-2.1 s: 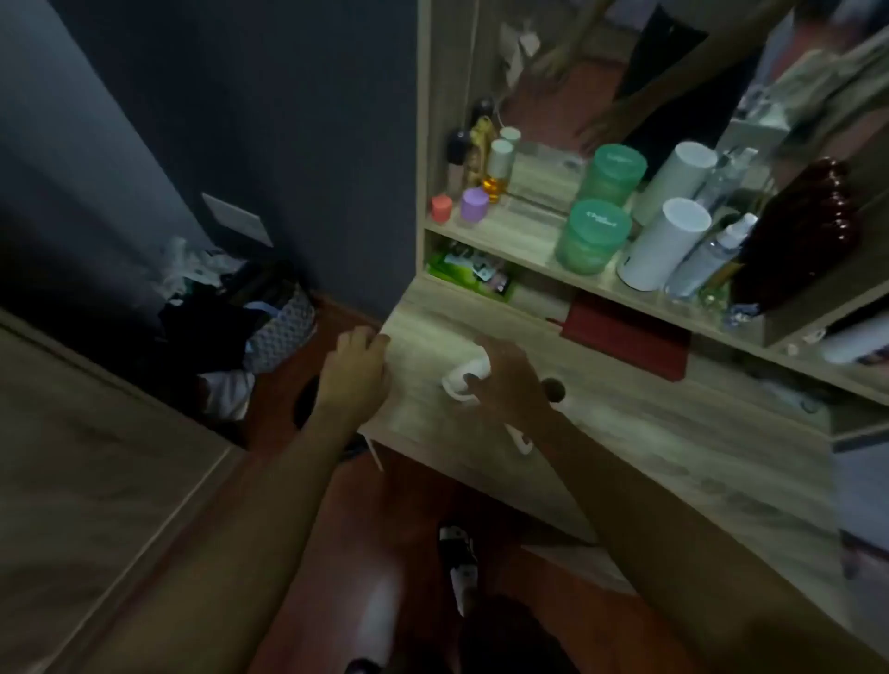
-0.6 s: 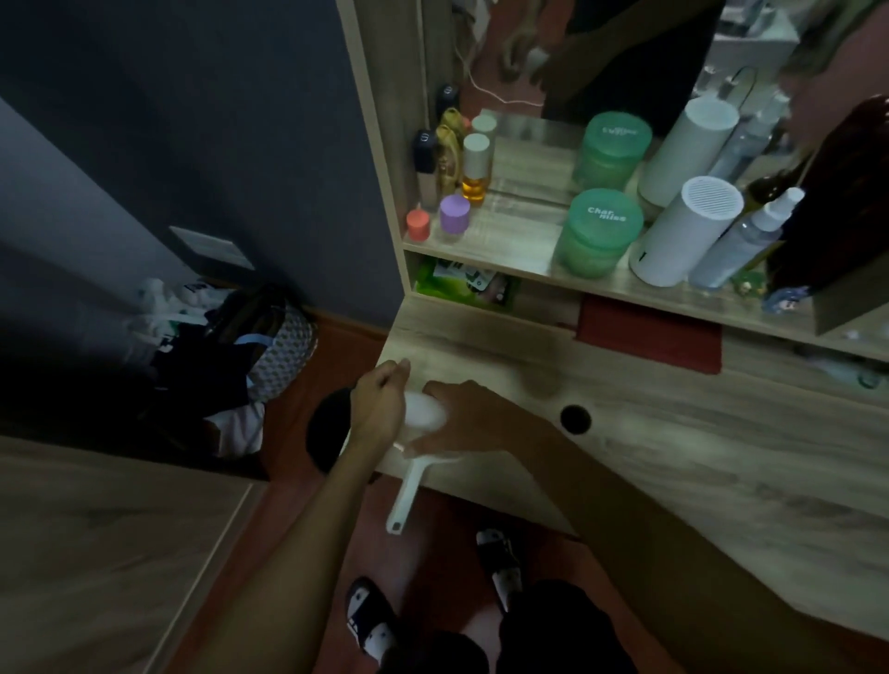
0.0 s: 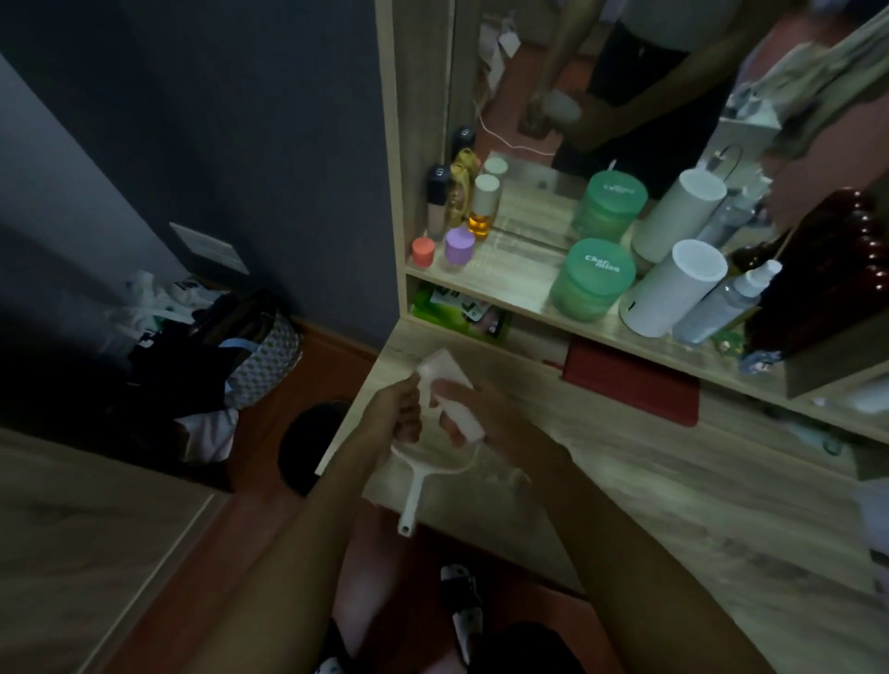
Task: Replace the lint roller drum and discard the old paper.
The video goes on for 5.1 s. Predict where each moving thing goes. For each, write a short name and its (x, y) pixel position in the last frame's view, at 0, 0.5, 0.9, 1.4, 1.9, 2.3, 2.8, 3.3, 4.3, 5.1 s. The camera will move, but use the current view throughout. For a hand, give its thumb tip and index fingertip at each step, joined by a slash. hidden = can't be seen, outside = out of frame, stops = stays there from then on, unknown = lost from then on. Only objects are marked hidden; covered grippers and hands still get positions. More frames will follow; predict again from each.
white lint roller handle: (418, 475) (452, 446) (441, 466) (433, 451) stops
used white lint roller drum: (451, 393) (488, 375) (481, 360) (423, 370) (471, 388) (485, 402) (431, 382) (397, 356) (321, 371) (208, 411)
left hand: (413, 375)/(405, 404) (388, 386)/(423, 411) (419, 383)/(434, 392) (405, 390)/(427, 381) (404, 406)/(391, 394) (408, 402)/(394, 389) (416, 363)/(413, 366) (379, 341)/(375, 338) (311, 375)/(304, 356) (187, 410)/(192, 391)
right hand: (424, 387)/(430, 403) (468, 361)/(470, 381) (467, 336)/(463, 362) (408, 353)/(446, 327) (462, 373)/(481, 360) (484, 386)/(500, 377) (434, 368)/(439, 365) (424, 342)/(420, 358) (424, 348)/(425, 355) (252, 418)/(280, 405)

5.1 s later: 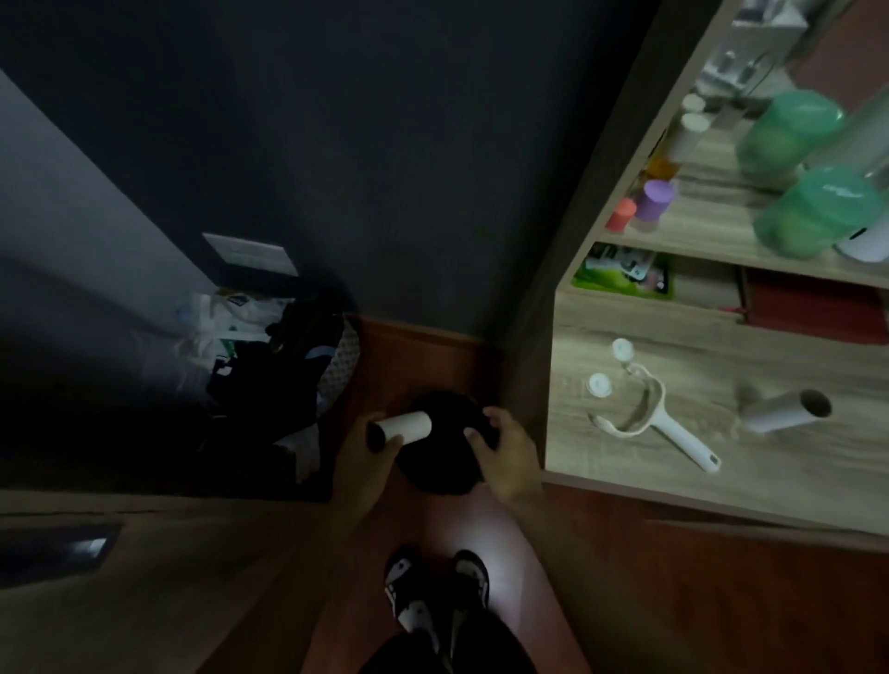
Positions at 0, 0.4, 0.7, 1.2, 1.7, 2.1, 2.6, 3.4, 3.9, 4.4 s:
used white lint roller drum: (400, 431) (411, 441) (416, 445) (420, 459) (432, 454) (432, 454) (432, 454) hidden hidden hidden
new white lint roller drum: (786, 411) (786, 411) (786, 411) (786, 411) (786, 411) (786, 411) (786, 411) (762, 392) (756, 356) (694, 329)
round white end cap: (600, 385) (600, 385) (600, 385) (600, 385) (600, 385) (600, 385) (600, 385) (602, 379) (599, 367) (606, 326)
right hand: (470, 429)/(483, 409) (433, 482)/(460, 462) (439, 474)/(465, 452) (437, 477)/(460, 453) (431, 466)/(458, 437) (402, 388)/(450, 346) (637, 328)/(695, 277) (774, 398)/(759, 371) (756, 359)/(750, 344) (707, 323)/(692, 308)

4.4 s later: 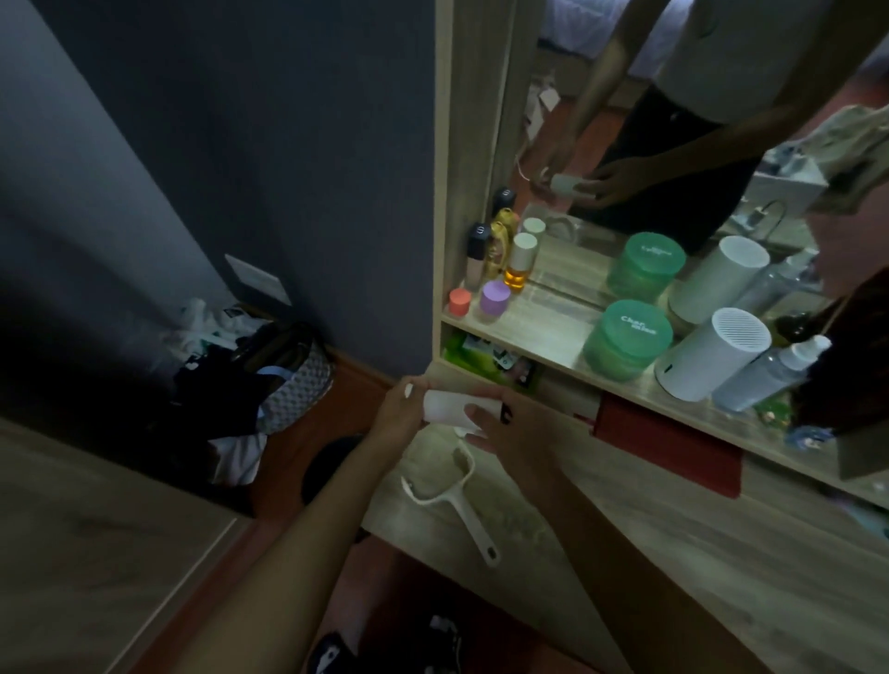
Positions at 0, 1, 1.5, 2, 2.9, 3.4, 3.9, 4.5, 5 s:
white lint roller handle: (457, 497) (457, 497) (457, 497) (457, 497) (457, 497) (457, 497) (457, 497) (457, 497) (487, 449)
new white lint roller drum: (463, 410) (472, 405) (432, 403) (397, 421) (452, 401) (459, 392) (438, 422) (421, 423) (402, 395)
round white end cap: (461, 431) (461, 431) (461, 431) (463, 430) (487, 395) (489, 377) hidden hidden hidden
left hand: (422, 386)/(437, 395) (436, 364)/(461, 382) (398, 375)/(421, 388) (360, 394)/(379, 401) (410, 379)/(436, 393) (430, 376)/(443, 384) (453, 390)/(448, 364) (431, 391)/(435, 370) (397, 361)/(405, 349)

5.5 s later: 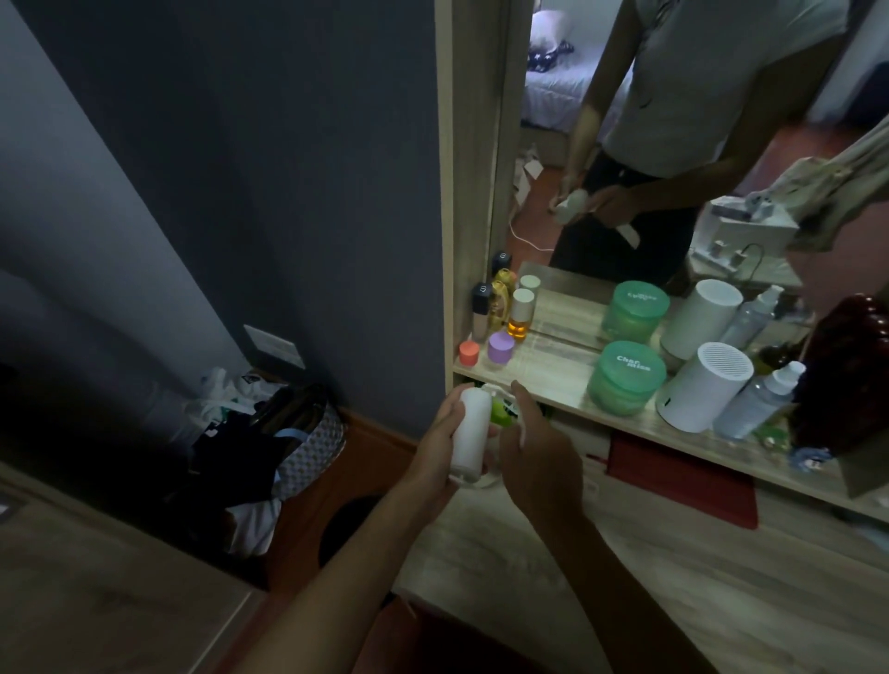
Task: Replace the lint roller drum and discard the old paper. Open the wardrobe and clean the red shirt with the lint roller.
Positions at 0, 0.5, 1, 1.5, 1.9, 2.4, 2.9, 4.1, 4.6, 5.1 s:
white lint roller handle: (511, 442) (514, 437) (513, 444) (507, 445) (485, 424) (442, 340) (175, 323) outside outside outside
new white lint roller drum: (471, 434) (479, 429) (484, 419) (481, 411) (460, 391) (422, 299) (144, 276) outside outside outside
wooden sliding wardrobe door: (97, 584) (97, 584) (97, 584) (97, 584) (97, 584) (97, 584) (97, 584) outside outside hidden
left hand: (463, 405)/(476, 391) (470, 398)/(480, 393) (473, 393)/(476, 377) (483, 377)/(491, 369) (468, 357)/(470, 334) (369, 306)/(369, 283) (72, 422)/(32, 365) outside outside outside
right hand: (512, 418)/(519, 374) (512, 391)/(504, 379) (506, 374)/(501, 385) (492, 383)/(488, 382) (463, 365)/(465, 350) (425, 360)/(428, 361) (182, 353)/(205, 379) outside outside outside

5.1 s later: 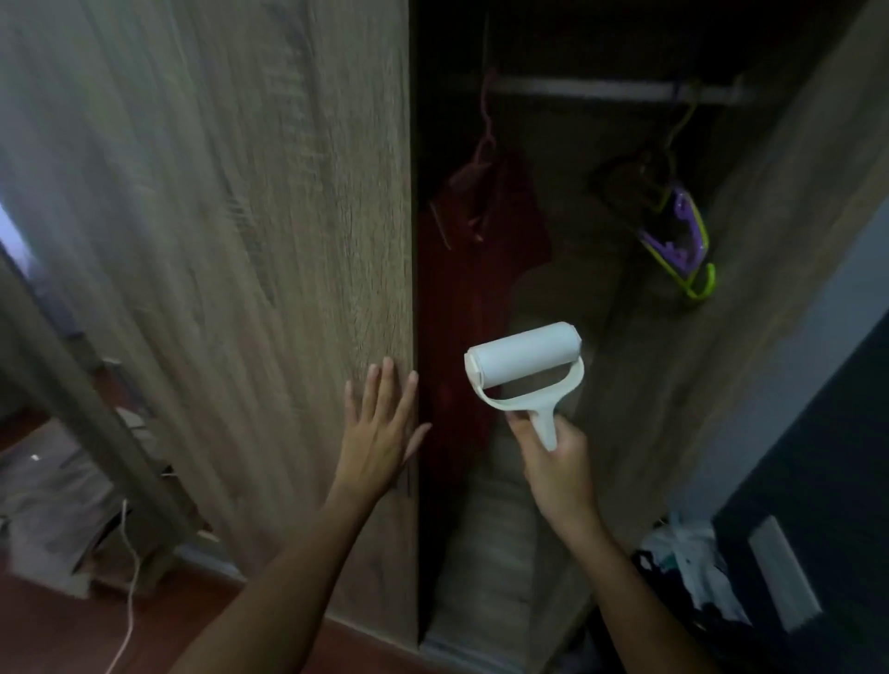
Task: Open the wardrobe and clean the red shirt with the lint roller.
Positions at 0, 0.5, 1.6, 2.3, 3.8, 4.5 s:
white lint roller handle: (539, 406) (459, 373) (420, 367) (492, 313) (402, 282) (356, 433)
new white lint roller drum: (524, 354) (439, 332) (414, 328) (475, 282) (386, 246) (338, 418)
wooden sliding wardrobe door: (243, 306) (139, 318) (61, 301) (66, 169) stops
red polo shirt on a pink hanger: (472, 292) (472, 292) (472, 292) (434, 330) (377, 323) (371, 301)
left hand: (423, 421)/(403, 366) (323, 392)/(287, 334) (267, 376)/(241, 320) (329, 335)/(333, 334) (238, 267)/(227, 277) (233, 269)/(216, 279)
right hand: (509, 411)/(519, 447) (439, 389)/(450, 415) (408, 384)/(417, 373) (484, 324)/(475, 330) (393, 297)/(391, 299) (356, 452)/(365, 444)

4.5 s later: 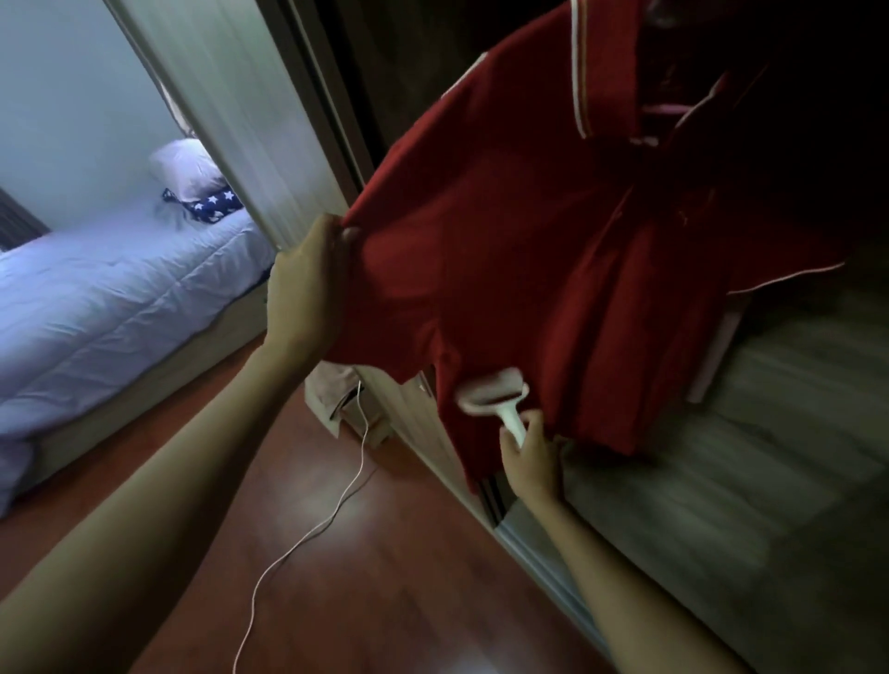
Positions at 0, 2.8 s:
white lint roller handle: (507, 410) (783, 175)
new white lint roller drum: (490, 388) (795, 116)
red polo shirt on a pink hanger: (556, 250) (552, 271)
left hand: (352, 228)/(344, 236) (407, 302)/(406, 177)
right hand: (503, 432)/(515, 426) (758, 205)/(773, 196)

